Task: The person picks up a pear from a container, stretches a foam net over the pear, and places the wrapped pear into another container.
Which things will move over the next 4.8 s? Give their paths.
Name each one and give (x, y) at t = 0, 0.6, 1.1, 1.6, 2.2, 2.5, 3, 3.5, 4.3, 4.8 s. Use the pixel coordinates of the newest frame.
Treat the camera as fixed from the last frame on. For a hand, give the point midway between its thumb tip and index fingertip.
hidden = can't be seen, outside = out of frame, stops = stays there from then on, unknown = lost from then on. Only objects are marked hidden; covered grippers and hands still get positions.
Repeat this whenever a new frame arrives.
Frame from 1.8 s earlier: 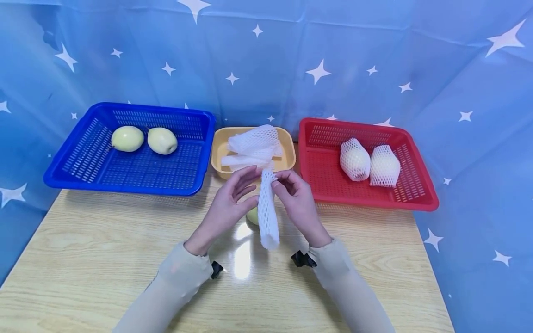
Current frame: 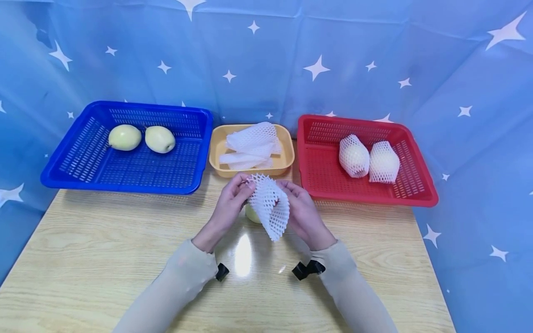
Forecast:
white foam net: (270, 204) (258, 205) (259, 205) (260, 205) (260, 206) (260, 204) (259, 203) (259, 208) stops
left hand: (261, 184) (250, 190) (251, 193) (251, 196) (250, 199) (248, 201) (251, 199) (249, 202) (252, 204) (264, 207)
right hand: (283, 185) (278, 191) (277, 192) (279, 194) (281, 199) (282, 201) (282, 204) (282, 206) (284, 204) (272, 210)

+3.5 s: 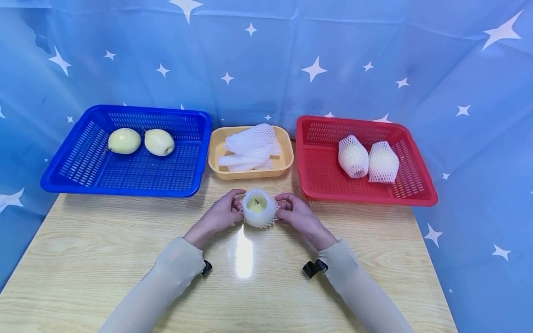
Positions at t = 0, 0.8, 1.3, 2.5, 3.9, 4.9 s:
white foam net: (259, 209) (259, 211) (259, 210) (260, 208) (258, 198) (258, 195)
left hand: (249, 204) (251, 205) (263, 209) (259, 208) (263, 195) (261, 184)
right hand: (282, 207) (283, 205) (271, 212) (274, 210) (277, 200) (279, 203)

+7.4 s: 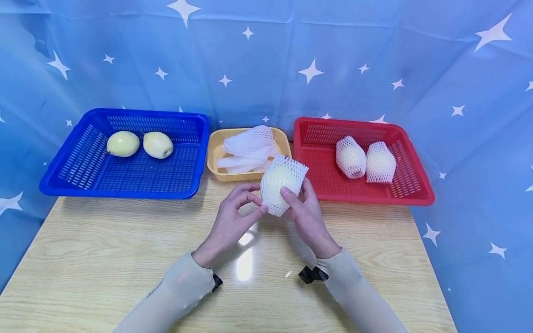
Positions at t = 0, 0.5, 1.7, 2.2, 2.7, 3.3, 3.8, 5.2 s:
yellow-green pear: (281, 185) (306, 171) (333, 146) (328, 156) (326, 158) (317, 165) stops
white foam net: (282, 185) (307, 170) (333, 144) (327, 155) (325, 157) (317, 165) stops
left hand: (271, 206) (277, 195) (309, 209) (309, 211) (308, 211) (308, 211) (293, 199) (170, 118)
right hand: (293, 181) (318, 165) (333, 144) (329, 156) (324, 160) (329, 145) (341, 143) (204, 207)

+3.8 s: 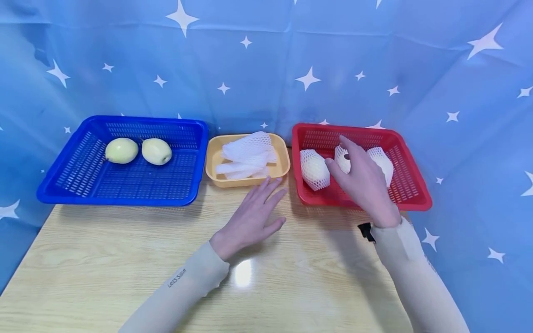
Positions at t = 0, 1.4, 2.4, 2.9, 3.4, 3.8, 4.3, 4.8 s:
yellow-green pear: (157, 152) (157, 152) (160, 154) (163, 154) (155, 159) (155, 147) (183, 122) (221, 144)
left hand: (291, 204) (168, 124) (164, 143) (169, 148) (167, 156) (170, 141) (192, 119) (231, 141)
right hand: (338, 149) (203, 213) unknown

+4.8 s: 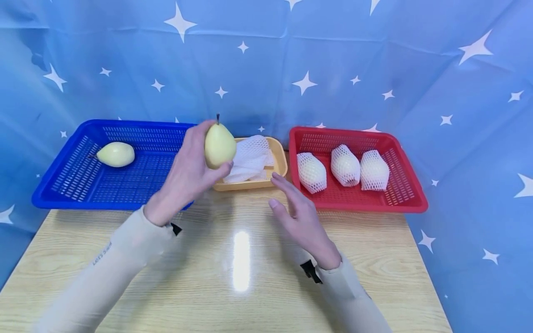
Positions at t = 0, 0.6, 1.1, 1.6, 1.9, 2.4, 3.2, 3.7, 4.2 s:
yellow-green pear: (219, 146) (253, 200) (259, 213) (260, 216) (258, 219) (255, 220) stops
left hand: (229, 144) (263, 199) (267, 214) (267, 217) (265, 219) (262, 220) (252, 165) (251, 147) (243, 149)
right hand: (276, 190) (283, 197) (275, 209) (273, 214) (271, 217) (269, 219) (280, 212) (284, 212) (286, 210)

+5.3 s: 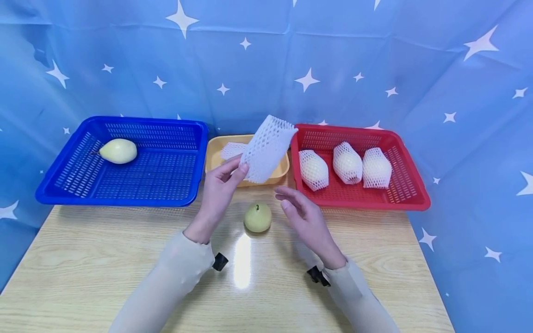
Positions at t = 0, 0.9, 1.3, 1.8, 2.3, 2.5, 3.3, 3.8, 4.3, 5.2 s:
white foam net: (267, 150) (268, 174) (272, 217) (265, 227) (262, 227) (272, 228) (258, 228) (260, 219) (260, 212) (260, 213)
left hand: (254, 161) (265, 190) (263, 205) (268, 198) (269, 196) (270, 201) (262, 196) (260, 195) (255, 197) (250, 198)
right hand: (286, 195) (293, 180) (288, 183) (280, 189) (278, 189) (277, 189) (282, 188) (277, 196) stops

